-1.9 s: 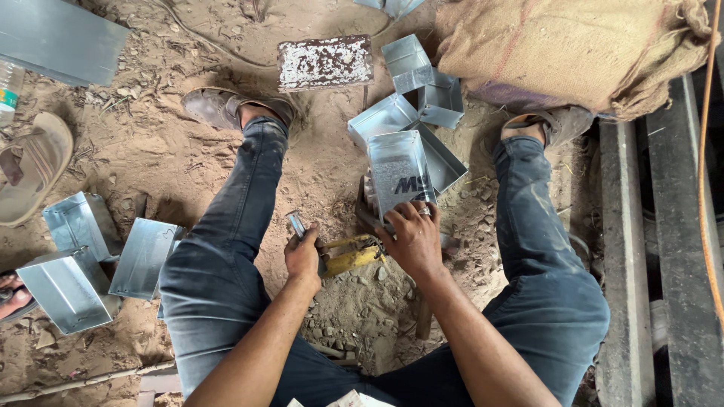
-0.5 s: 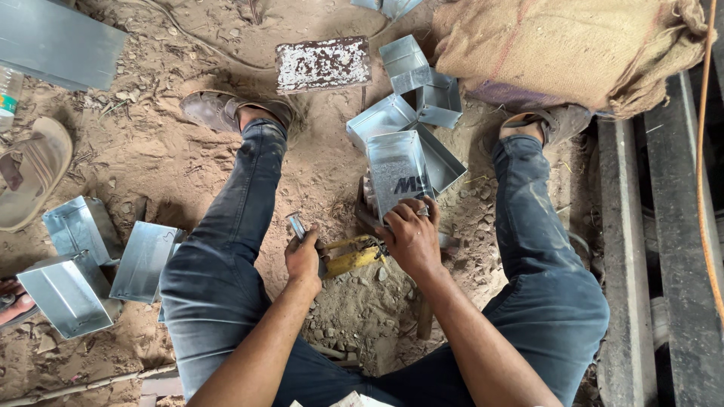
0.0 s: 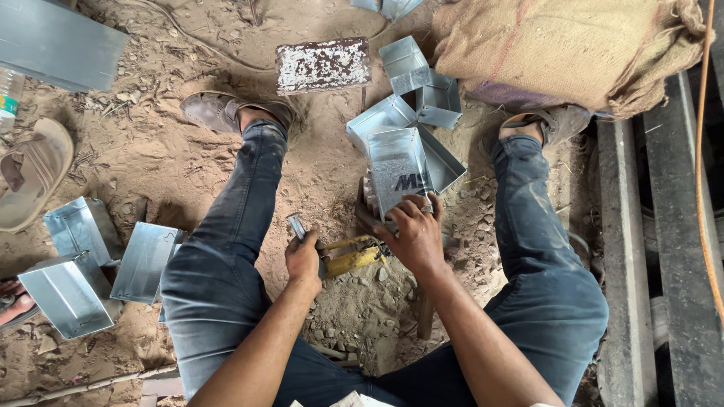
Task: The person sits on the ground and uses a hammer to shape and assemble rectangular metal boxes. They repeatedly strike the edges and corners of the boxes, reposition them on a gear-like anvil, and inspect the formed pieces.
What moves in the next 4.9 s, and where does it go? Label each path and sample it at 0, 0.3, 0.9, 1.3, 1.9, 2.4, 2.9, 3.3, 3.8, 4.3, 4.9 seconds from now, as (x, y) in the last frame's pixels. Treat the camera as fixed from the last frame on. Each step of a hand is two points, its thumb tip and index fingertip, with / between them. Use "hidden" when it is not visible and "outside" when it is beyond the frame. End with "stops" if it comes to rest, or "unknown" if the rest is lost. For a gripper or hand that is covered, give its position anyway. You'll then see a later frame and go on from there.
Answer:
right hand: (376, 232)/(390, 216) (377, 230)/(398, 208) (382, 235)/(451, 173) (374, 229)/(448, 173) (376, 232)/(448, 175) (377, 231)/(447, 177) (377, 230)/(445, 177) (376, 231)/(443, 178) stops

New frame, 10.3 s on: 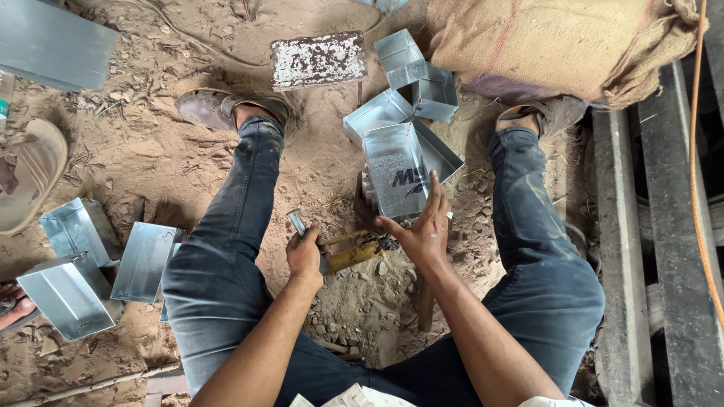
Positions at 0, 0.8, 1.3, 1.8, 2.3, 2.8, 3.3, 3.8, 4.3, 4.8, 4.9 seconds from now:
steel chisel: (301, 230) (321, 232) (326, 233) (329, 232) (335, 231) (335, 229) (336, 229) (323, 218) (387, 142) stops
wooden-handled hammer: (424, 293) (424, 293) (424, 293) (424, 293) (424, 293) (432, 265) (441, 266) (495, 239) (487, 235) (493, 239) (494, 238)
left hand: (316, 225)/(316, 231) (325, 222)/(328, 223) (330, 223)/(334, 221) (331, 223)/(336, 219) (334, 220)/(336, 219) (336, 222)/(335, 220) (335, 222)/(334, 219) (326, 213)/(323, 208) (405, 156)/(397, 135) stops
right hand: (375, 224)/(440, 172) (375, 224)/(439, 171) (375, 223)/(439, 171) (375, 223)/(437, 171) (455, 182)/(481, 171) (421, 277)/(441, 279) (428, 270)/(446, 272) (464, 224)/(467, 232) (462, 243)/(464, 251) stops

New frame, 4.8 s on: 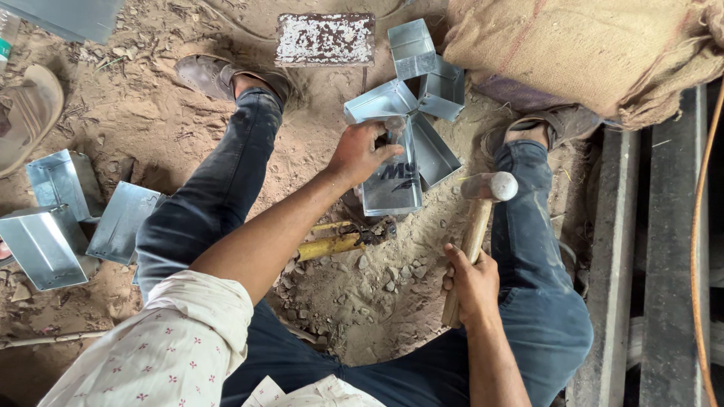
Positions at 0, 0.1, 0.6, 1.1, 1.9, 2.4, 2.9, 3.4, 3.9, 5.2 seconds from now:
steel chisel: (389, 132) (390, 133) (392, 136) (398, 139) (406, 149) (388, 131) (394, 139) (399, 142) (362, 127) (318, 210)
wooden-handled hammer: (475, 233) (477, 232) (469, 233) (525, 237) (464, 140) (467, 243) (556, 213) (527, 133) (469, 211) (420, 277)
left hand: (404, 154)/(398, 132) (403, 154)/(398, 134) (404, 158)/(402, 136) (405, 157)/(402, 131) (410, 163)/(408, 150) (401, 152)/(398, 134) (404, 158)/(404, 138) (407, 161)/(402, 142) (381, 132)/(383, 130) (305, 184)/(329, 189)
right hand: (448, 246)/(451, 254) (449, 245)/(452, 256) (447, 245)/(452, 255) (518, 258)/(500, 273) (469, 183)/(454, 201) (463, 263)/(460, 279) (550, 262)/(536, 261) (483, 189)/(489, 208) (468, 231)/(463, 248) (422, 206)/(440, 176)

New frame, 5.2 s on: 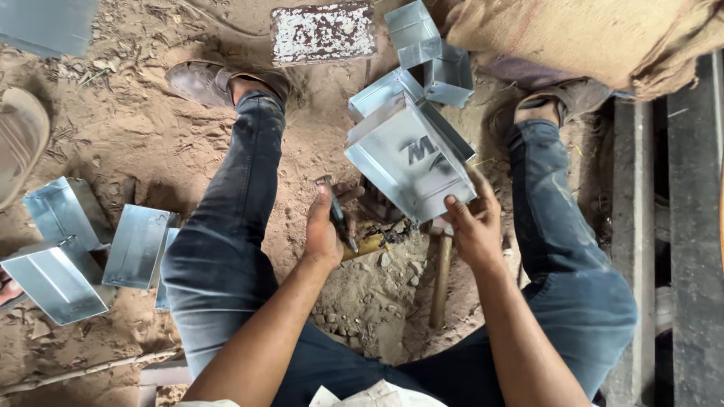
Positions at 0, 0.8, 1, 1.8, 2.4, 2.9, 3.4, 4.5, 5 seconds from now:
open metal box with black logo: (409, 161) (434, 171) (431, 172) (405, 213) (402, 213) (424, 173) (417, 158) (416, 164) (416, 164)
steel chisel: (337, 215) (329, 220) (332, 219) (348, 248) (348, 250) (328, 224) (323, 223) (328, 209) (358, 183)
wooden-handled hammer: (442, 269) (442, 269) (442, 269) (442, 269) (442, 269) (442, 269) (442, 269) (453, 263) (451, 256)
left hand: (321, 191)/(345, 191) (320, 193)/(337, 191) (323, 194)/(341, 193) (335, 206)/(365, 208) (329, 204)/(355, 204) (316, 189)/(326, 205) (310, 190)/(321, 204) (315, 196)/(321, 189) (363, 185)/(363, 178)
right hand: (447, 200)/(462, 165) (478, 197)/(492, 168) (477, 197)/(483, 170) (457, 198)/(455, 175) (456, 197)/(451, 179) (473, 190)/(469, 182) (437, 196)/(445, 193) (441, 249)/(461, 243) (437, 273)/(454, 264)

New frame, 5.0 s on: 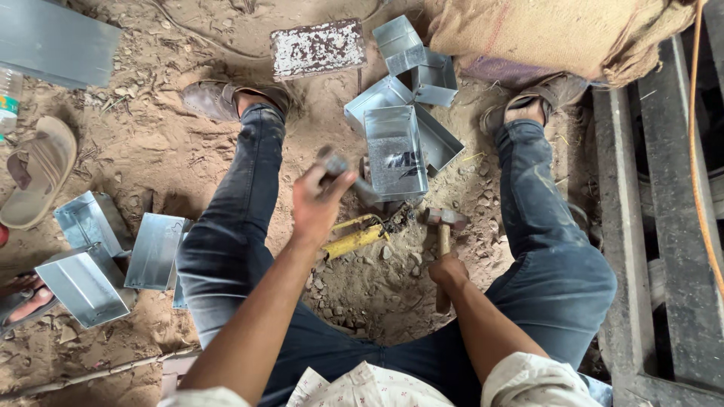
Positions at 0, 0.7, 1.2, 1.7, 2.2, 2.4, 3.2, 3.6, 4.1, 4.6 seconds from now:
steel chisel: (346, 175) (389, 125) (394, 127) (406, 133) (408, 135) (413, 133) (405, 129) (404, 133) (417, 135) (405, 126)
wooden-handled hammer: (445, 248) (488, 195) (490, 203) (554, 180) (657, 144) (482, 150) (511, 218) (502, 187) (489, 139) (701, 160)
left hand: (351, 177)/(351, 171) (404, 142)/(398, 123) (406, 144)/(401, 126) (413, 150)/(401, 138) (417, 150)/(413, 130) (421, 146)/(408, 131) (417, 148)/(401, 137) (417, 146)/(412, 128) (419, 150)/(407, 138) (416, 141)/(411, 127)
right hand: (434, 267)/(451, 258) (468, 216)/(466, 220) (471, 215)/(469, 225) (565, 136)/(559, 152) (456, 172)/(465, 187) (466, 178)/(470, 193) (482, 245)/(487, 252) (576, 142)/(575, 156) (457, 179)/(468, 191) (636, 205)/(610, 222)

